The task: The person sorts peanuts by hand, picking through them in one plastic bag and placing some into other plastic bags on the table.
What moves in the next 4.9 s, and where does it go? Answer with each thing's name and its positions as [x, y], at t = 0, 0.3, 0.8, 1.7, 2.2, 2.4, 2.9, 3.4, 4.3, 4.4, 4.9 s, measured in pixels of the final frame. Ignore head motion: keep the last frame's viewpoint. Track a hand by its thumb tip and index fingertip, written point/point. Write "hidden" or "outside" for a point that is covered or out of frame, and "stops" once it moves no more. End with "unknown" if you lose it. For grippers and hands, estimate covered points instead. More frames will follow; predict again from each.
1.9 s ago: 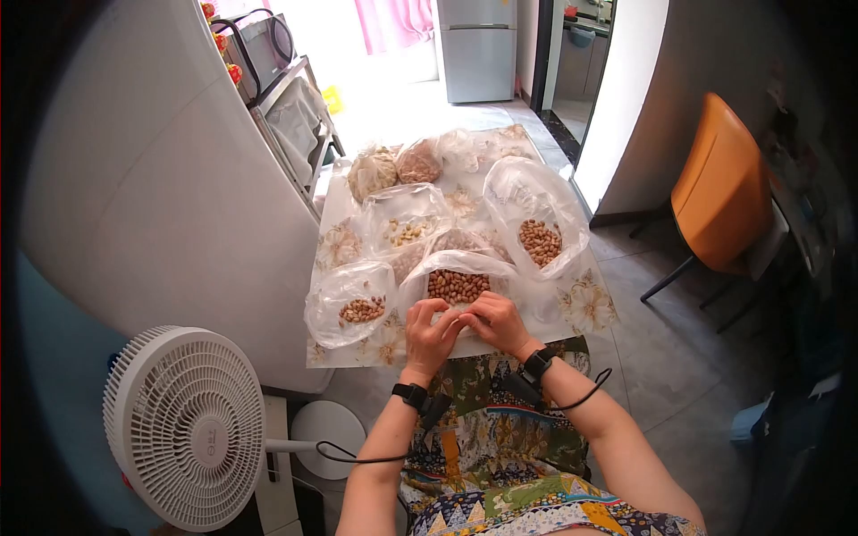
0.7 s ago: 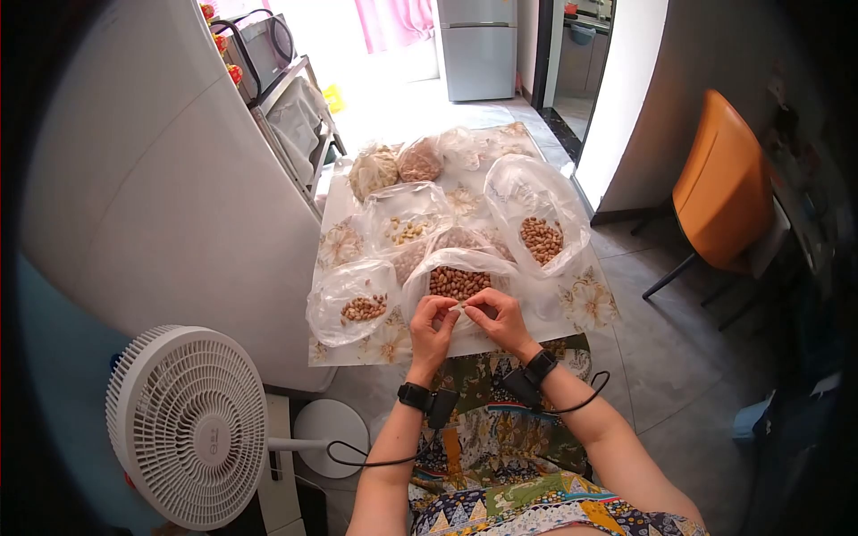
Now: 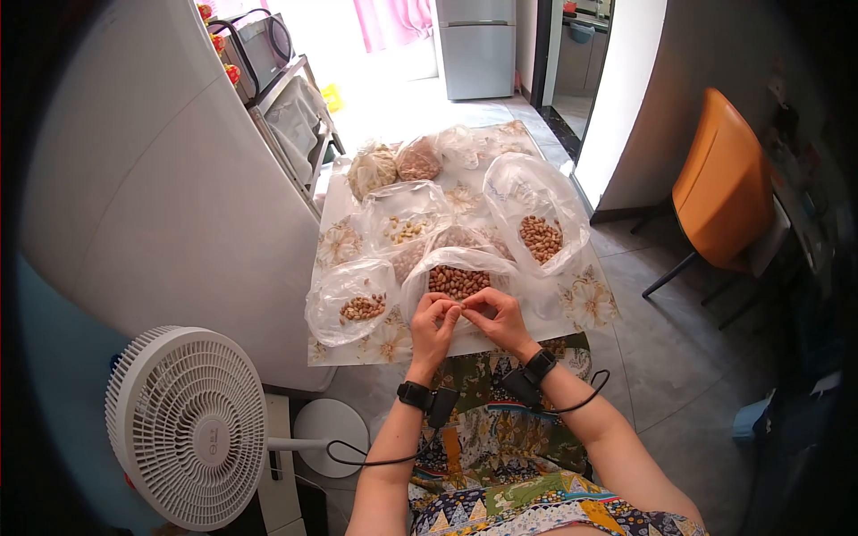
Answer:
shelled peanut: [460, 306] [463, 306] [462, 306] [461, 306] [461, 305] [461, 307] [504, 274] hidden hidden hidden hidden
left hand: [460, 307]/[457, 305] [459, 307]/[458, 304] [458, 309]/[458, 303] [458, 309]/[457, 302] [457, 310]/[456, 302] [457, 310]/[456, 302] [449, 307]/[449, 304] stops
right hand: [464, 311]/[466, 305] [465, 311]/[466, 302] [466, 309]/[466, 304] [465, 311]/[467, 303] [465, 311]/[466, 303] [465, 311]/[466, 303] [508, 274]/[509, 267] [547, 253]/[549, 244] [468, 303]/[469, 295] stops

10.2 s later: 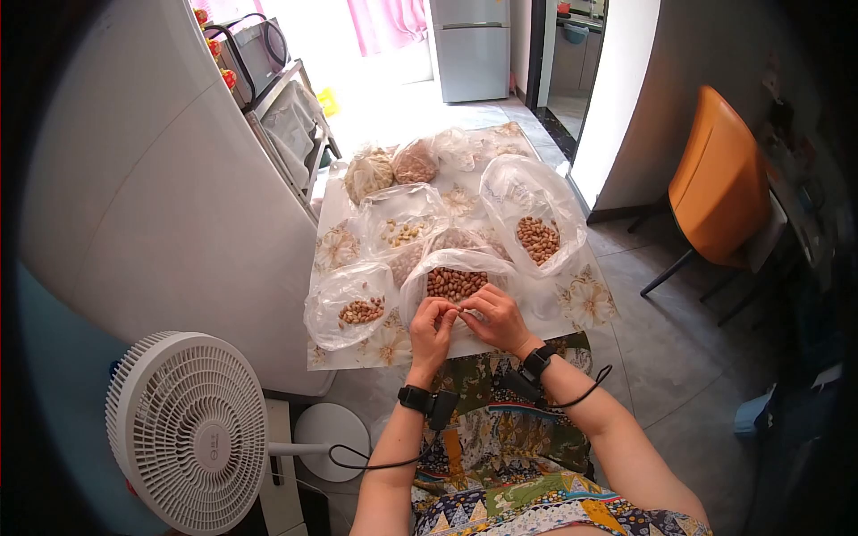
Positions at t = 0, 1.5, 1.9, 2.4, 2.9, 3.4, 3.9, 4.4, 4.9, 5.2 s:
shelled peanut: [459, 310] [459, 309] [460, 310] [459, 310] [458, 309] [458, 308] [459, 308] [459, 307] [459, 308] [479, 289]
right hand: [463, 314]/[465, 307] [463, 314]/[466, 309] [464, 314]/[467, 309] [463, 315]/[465, 309] [463, 315]/[465, 309] [463, 313]/[464, 307] [463, 312]/[464, 306] [464, 311]/[466, 306] [464, 312]/[465, 307] [484, 290]/[485, 285]

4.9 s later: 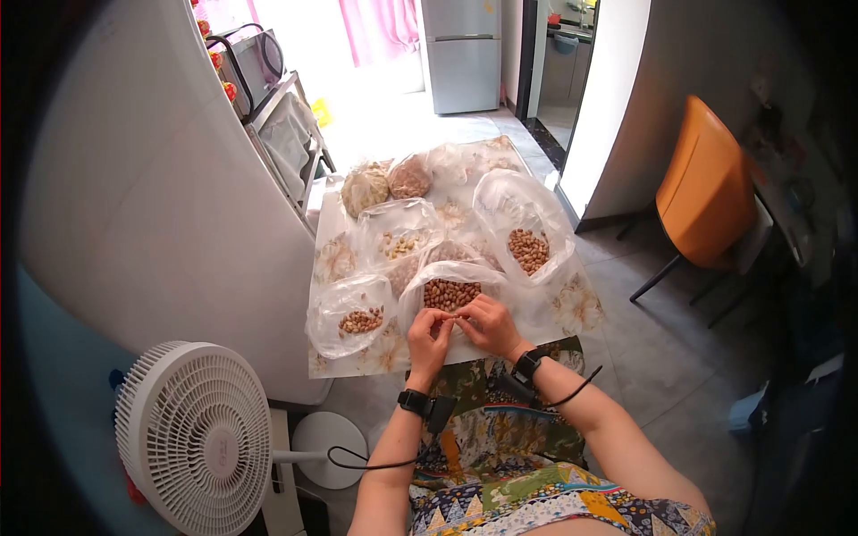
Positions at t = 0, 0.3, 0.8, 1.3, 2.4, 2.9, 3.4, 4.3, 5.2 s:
shelled peanut: [454, 316] [474, 298] hidden hidden hidden hidden hidden hidden hidden
right hand: [460, 320]/[461, 315] [478, 299]/[479, 294] [530, 260]/[533, 256] [477, 302]/[475, 297] [468, 310]/[469, 305] [465, 312]/[466, 306] [463, 316]/[465, 309] stops

